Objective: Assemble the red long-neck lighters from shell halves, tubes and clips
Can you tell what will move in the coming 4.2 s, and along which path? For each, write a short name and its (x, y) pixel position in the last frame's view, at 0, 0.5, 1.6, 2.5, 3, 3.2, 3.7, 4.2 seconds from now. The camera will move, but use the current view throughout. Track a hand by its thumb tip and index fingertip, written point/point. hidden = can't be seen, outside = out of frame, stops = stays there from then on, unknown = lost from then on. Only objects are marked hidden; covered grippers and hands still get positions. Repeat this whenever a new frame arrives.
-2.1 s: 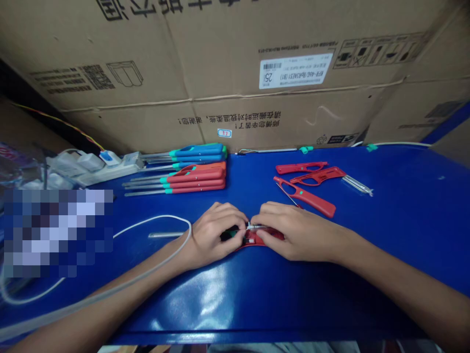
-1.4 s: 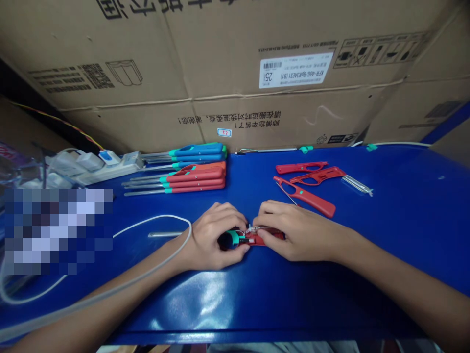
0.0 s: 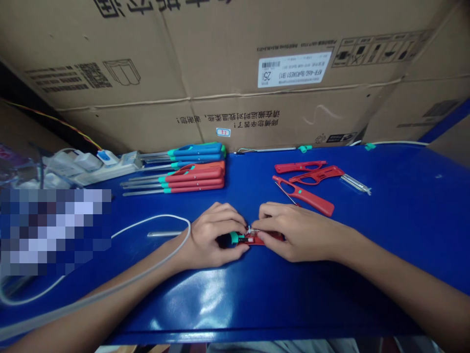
right hand: (262, 235)/(262, 243) (262, 236)/(260, 243) (278, 231)/(262, 237) (269, 230)/(263, 236) (266, 232)/(262, 235) (266, 232)/(265, 239) (260, 234)/(258, 237) (259, 233)/(257, 237)

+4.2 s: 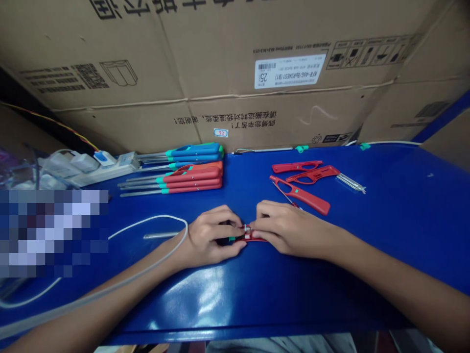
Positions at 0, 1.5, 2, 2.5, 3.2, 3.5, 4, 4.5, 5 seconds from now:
red long-neck lighter body with metal tube and green trigger: (237, 237) (243, 235) (241, 235) (239, 235) (237, 235) (240, 236) (238, 233) (252, 234) (260, 234)
left hand: (246, 241)/(250, 240) (247, 240)/(251, 238) (246, 240)/(248, 239) (245, 241)/(251, 234) (245, 242)/(249, 234) (245, 245)/(253, 236) (229, 250)/(228, 231) (239, 244)/(242, 234) (221, 233)/(222, 235)
right hand: (256, 232)/(254, 236) (266, 227)/(272, 229) (276, 223)/(271, 230) (277, 221)/(273, 229) (276, 223)/(272, 229) (275, 223)/(273, 230) (295, 180)/(297, 183) (304, 197)/(308, 194) (305, 198)/(316, 193)

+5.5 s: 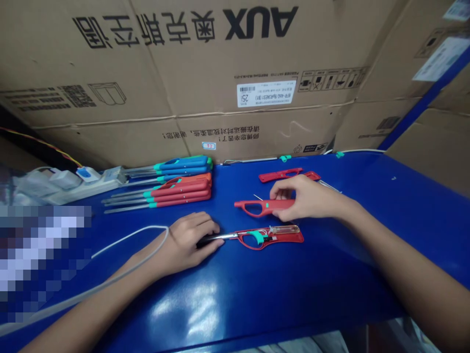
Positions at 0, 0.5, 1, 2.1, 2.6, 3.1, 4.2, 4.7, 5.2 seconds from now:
red long-neck lighter body with metal tube and green trigger: (257, 236) (254, 237) (255, 238) (235, 233) stops
red lighter shell half: (269, 206) (267, 230) (267, 233) (251, 228) stops
left hand: (221, 238)/(219, 237) (225, 240)/(230, 234) (230, 238)/(233, 234) (212, 232)/(216, 232) (213, 234)/(217, 234) stops
right hand: (280, 215)/(276, 207) (283, 240)/(273, 230) (285, 243)/(277, 232) (281, 241)/(278, 227) (284, 241)/(279, 227) (283, 241)/(280, 228) (288, 239)/(278, 226) (281, 228)/(275, 227) (281, 228)/(277, 229)

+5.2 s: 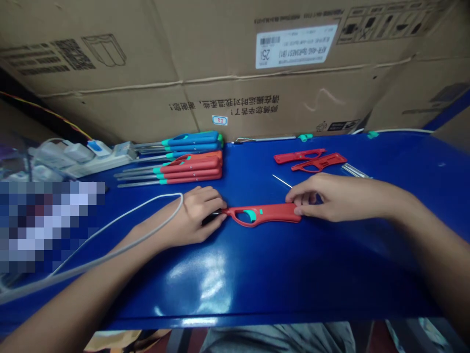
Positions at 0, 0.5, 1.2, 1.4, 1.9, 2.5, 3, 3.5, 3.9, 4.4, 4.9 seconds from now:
red long-neck lighter body with metal tube and green trigger: (250, 216) (247, 217) (248, 214) (250, 214) (250, 215) (248, 210) (243, 207) (243, 212) (236, 207) (243, 206) (239, 196)
red lighter shell half: (266, 213) (265, 213) (264, 212) (266, 211) (265, 212) (263, 204) (257, 202) (256, 211) (249, 204) (257, 203) (254, 192)
left hand: (225, 215)/(228, 214) (223, 215)/(225, 214) (224, 213)/(228, 213) (224, 213)/(229, 212) (227, 212)/(228, 216) (228, 212)/(224, 214) (230, 213)/(229, 208) (233, 214)/(230, 218) (232, 216)/(229, 206) (229, 211)/(223, 213) (221, 203)/(222, 203)
right hand: (298, 212)/(293, 213) (292, 220)/(289, 213) (298, 224)/(291, 209) (297, 224)/(290, 209) (294, 225)/(290, 211) (294, 208)/(286, 205) (279, 203)/(284, 206) (265, 220)/(272, 215) (268, 208)/(267, 206) (266, 210)/(267, 207) (277, 198)/(277, 193)

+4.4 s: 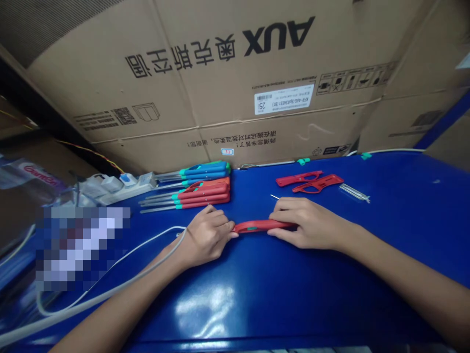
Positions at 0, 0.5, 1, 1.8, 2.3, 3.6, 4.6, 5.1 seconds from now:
red long-neck lighter body with metal tube and green trigger: (250, 227) (246, 219) (247, 216) (247, 224) (256, 229) (259, 225) (272, 227) (274, 229)
red lighter shell half: (263, 225) (260, 214) (263, 212) (265, 223) (268, 227) (272, 221) (283, 223) (285, 222)
left hand: (238, 232)/(233, 235) (231, 225)/(232, 225) (232, 223)/(234, 223) (230, 229)/(237, 225) (242, 233)/(239, 231) (233, 229)/(236, 228) (240, 234)/(239, 231) (244, 242)/(244, 238)
right hand: (271, 231)/(272, 228) (281, 219)/(280, 214) (287, 215)/(286, 212) (278, 229)/(272, 225) (280, 234)/(273, 228) (285, 233)/(285, 221) (301, 166)/(303, 168) (297, 164)/(302, 165)

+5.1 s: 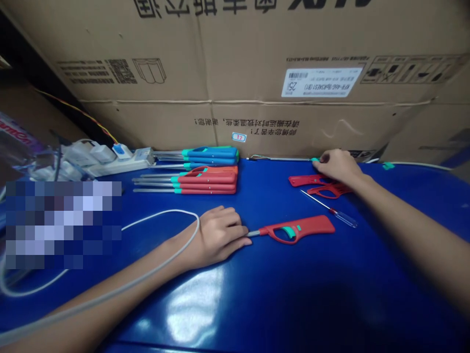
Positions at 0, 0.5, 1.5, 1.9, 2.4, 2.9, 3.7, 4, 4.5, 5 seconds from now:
red long-neck lighter body with metal tube and green trigger: (286, 232) (286, 232) (282, 231) (287, 220) (305, 203) (304, 207) (299, 213) (297, 217) stops
red lighter shell half: (300, 227) (300, 228) (294, 232) (300, 222) (317, 204) (318, 207) (312, 214) (307, 219) stops
small green collar clip: (316, 162) (280, 194) (249, 216) (239, 207) (222, 196) (221, 195) (225, 206) (230, 211) stops
left hand: (250, 242)/(249, 236) (252, 240)/(252, 227) (241, 223)/(253, 220) (236, 213)/(240, 212) (224, 197)/(220, 194) (221, 195)/(221, 196) (228, 204)/(229, 204) (234, 210)/(234, 207) (237, 214)/(235, 214) (238, 216)/(235, 217)
right hand: (314, 163)/(319, 165) (286, 198)/(287, 198) (277, 244)/(281, 232) (285, 227)/(287, 221) (300, 210)/(303, 206) (299, 214)/(299, 206) (296, 220)/(295, 212) (290, 219)/(285, 214) (291, 219)/(287, 220) (292, 222)/(288, 225)

